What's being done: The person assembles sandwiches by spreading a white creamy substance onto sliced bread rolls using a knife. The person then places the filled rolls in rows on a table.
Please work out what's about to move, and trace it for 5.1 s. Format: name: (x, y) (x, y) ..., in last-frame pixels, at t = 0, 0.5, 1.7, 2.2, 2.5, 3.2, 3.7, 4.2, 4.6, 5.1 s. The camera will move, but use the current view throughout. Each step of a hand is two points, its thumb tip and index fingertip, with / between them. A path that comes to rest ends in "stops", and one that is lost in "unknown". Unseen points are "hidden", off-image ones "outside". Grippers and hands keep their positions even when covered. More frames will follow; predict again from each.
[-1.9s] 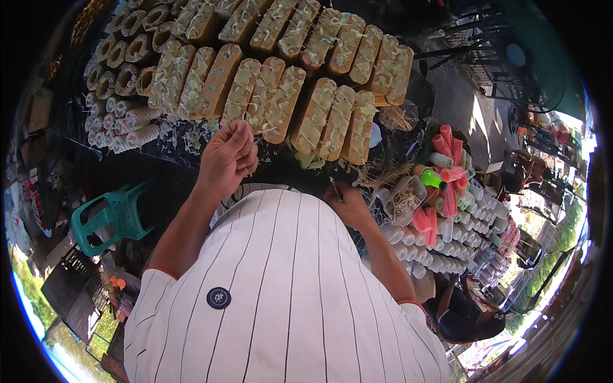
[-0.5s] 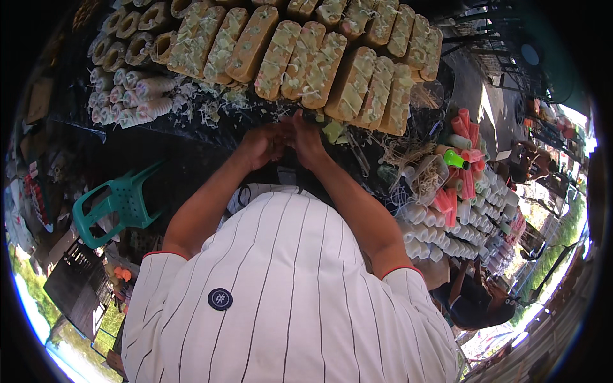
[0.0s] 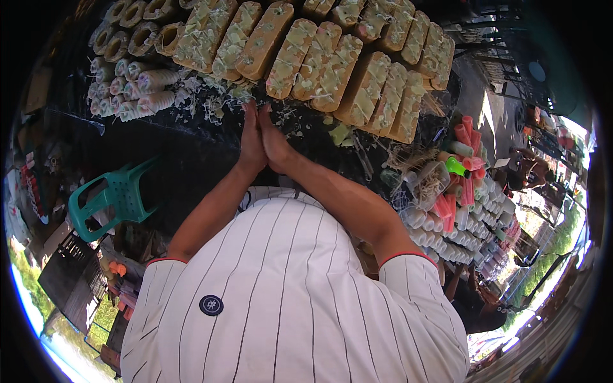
metal utility knife: (363, 159) (363, 159) (363, 159) (363, 159) (363, 159) (363, 159) (363, 159) (371, 170) (377, 180) (412, 128)
thin wooden sticks: hidden hidden hidden hidden (285, 115) (382, 126) (459, 116) hidden hidden hidden
left hand: (240, 108)/(257, 101) (250, 115)/(271, 106) (261, 124)/(260, 113) (274, 125)/(276, 116) (276, 120)/(275, 112) (364, 91)/(376, 95) (475, 94)/(450, 86) (306, 106)/(283, 55) (326, 34)/(335, 19) (363, 13)/(368, 12)
right hand: (266, 107)/(250, 113) (276, 101)/(260, 116) (296, 135)/(295, 131) (285, 134)/(283, 125) (289, 136)/(288, 119) (402, 147)/(405, 135) (462, 120)/(465, 116) (353, 159)/(360, 146) (373, 187)/(383, 181) (406, 119)/(404, 125)

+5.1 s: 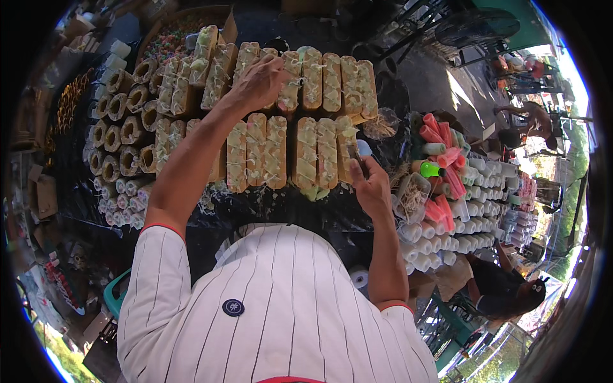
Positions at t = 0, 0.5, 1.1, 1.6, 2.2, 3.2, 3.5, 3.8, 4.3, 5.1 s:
metal utility knife: (359, 165) (335, 98) (301, 74) (350, 84) (338, 75) (331, 85) (319, 54) (317, 58) (312, 57) (296, 63)
small bunch of wooden wick sticks: hidden hidden hidden hidden hidden hidden hidden hidden (286, 46) (252, 95)
left hand: (280, 83)/(284, 78) (283, 93)/(286, 90) (264, 110)/(272, 102) (300, 66)/(298, 67) (282, 59)/(287, 62) (208, 216)/(198, 205) (250, 101)/(254, 95) (273, 58)/(278, 55) (275, 41)/(270, 44) (253, 77)/(257, 79)
right hand: (346, 163)/(352, 165) (321, 102)/(332, 103) (304, 81)/(307, 74) (327, 84)/(329, 91) (314, 72)/(313, 74) (323, 80)/(329, 85) (319, 49)/(328, 53) (319, 56)/(328, 59) (304, 57)/(314, 56) (293, 65)/(308, 55)

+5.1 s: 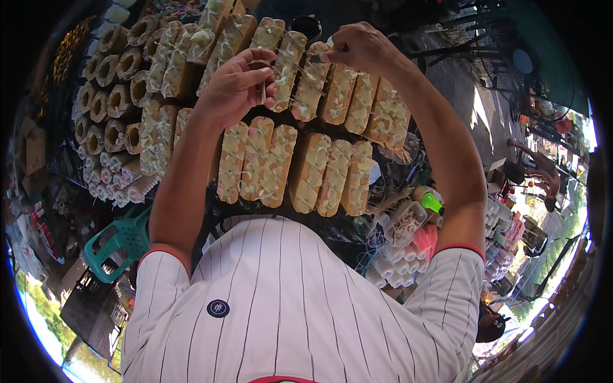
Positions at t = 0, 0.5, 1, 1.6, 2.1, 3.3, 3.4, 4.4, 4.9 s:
metal utility knife: (326, 56) (323, 65) (328, 75) (316, 76) (317, 74) (316, 97) (314, 96) (322, 85) (314, 93)
small bunch of wooden wick sticks: (262, 91) (267, 79) (271, 68) hidden hidden (260, 116) (257, 109) hidden hidden
left hand: (268, 67)/(273, 71) (306, 71)/(309, 66) (273, 67)/(277, 57) (291, 83)/(296, 70) (295, 76)/(295, 70) (259, 92)/(260, 92) (263, 96)/(265, 94) (290, 92)/(290, 87) (290, 92)/(291, 86)
right hand: (322, 58)/(343, 50) (321, 66)/(344, 56) (325, 76)/(347, 72) (319, 76)/(341, 66) (318, 78)/(339, 63) (319, 98)/(335, 95) (320, 99)/(335, 95) (325, 84)/(343, 93) (316, 92)/(336, 89)

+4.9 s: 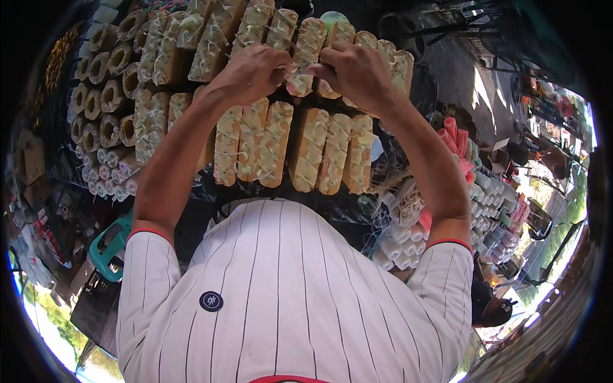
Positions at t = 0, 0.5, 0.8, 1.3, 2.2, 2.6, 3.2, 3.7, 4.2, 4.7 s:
metal utility knife: (310, 69) (305, 69) (306, 72) (314, 75) (328, 78) (363, 95) (356, 149) (333, 176) (296, 190) (302, 188)
small bunch of wooden wick sticks: hidden hidden hidden hidden hidden (322, 90) (315, 138) (286, 155) (281, 169) (280, 174)
left hand: (286, 69)/(287, 63) (285, 72)/(287, 68) (284, 81)/(283, 78) (279, 72)/(290, 68) (286, 75)/(297, 73) (300, 91)/(299, 88) (297, 144)/(296, 139) (267, 142)/(286, 151) (264, 152)/(293, 146) (265, 159)/(281, 160)
right hand: (313, 67)/(333, 64) (307, 72)/(332, 63) (308, 77)/(324, 65) (314, 77)/(329, 70) (329, 87)/(341, 75) (330, 101)/(336, 92) (334, 128)/(333, 133) (311, 171)/(313, 167) (277, 184)/(283, 178) (280, 176)/(279, 174)

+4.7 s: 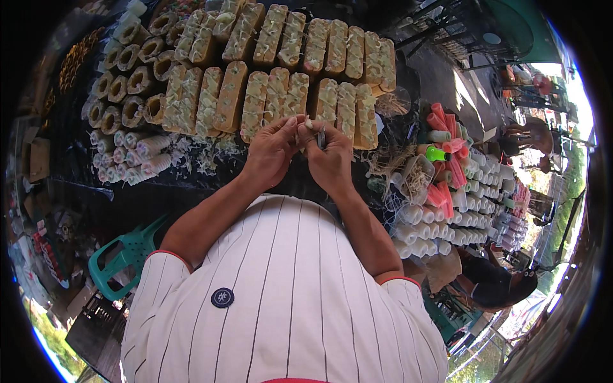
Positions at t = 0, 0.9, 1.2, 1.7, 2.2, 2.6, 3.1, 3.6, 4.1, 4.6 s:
metal utility knife: (322, 138) (327, 161) (358, 164) (395, 165) (426, 177) (416, 155) (348, 125) (306, 23) (299, 27) (305, 35)
small bunch of wooden wick sticks: (301, 128) (319, 137) (339, 139) (373, 147) (410, 101) hidden hidden hidden hidden hidden
left hand: (287, 116)/(301, 117) (329, 128)/(326, 136) (336, 122)/(341, 135) (372, 128)/(382, 136) (410, 97)/(401, 91) (413, 150)/(407, 140) (325, 113)/(316, 109) (265, 49)/(263, 42) (277, 46)/(273, 32) (285, 43)/(289, 23)
right hand: (302, 127)/(300, 129) (323, 157)/(329, 140) (342, 160)/(351, 147) (391, 152)/(394, 146) (415, 164)/(412, 162) (405, 169)/(413, 150) (344, 120)/(342, 115) (310, 23)/(322, 24) (298, 24)/(317, 22) (308, 33)/(328, 32)

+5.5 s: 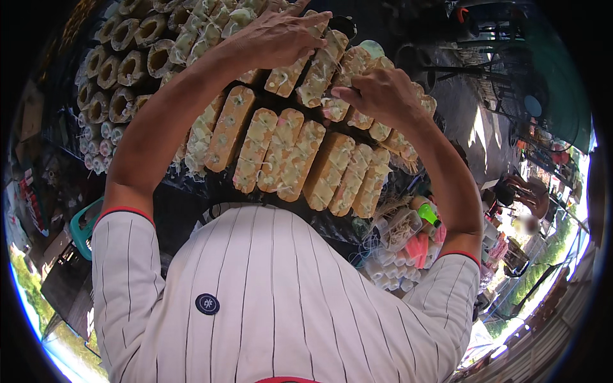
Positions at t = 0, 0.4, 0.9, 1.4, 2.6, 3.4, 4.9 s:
metal utility knife: (335, 93) (321, 83) (346, 93) (384, 68) (340, 86) (317, 109) (320, 65)
left hand: (310, 49)/(319, 45) (310, 68)/(321, 46) (310, 65)/(323, 41) (312, 45)/(314, 45) (310, 70)/(303, 74) (262, 72)/(286, 68) (280, 76)/(289, 89)
right hand: (337, 88)/(364, 95) (321, 87)/(351, 88) (348, 92)/(364, 112) (366, 66)/(376, 79) (324, 99)/(324, 89) (317, 118)/(318, 105) (320, 80)/(330, 86)

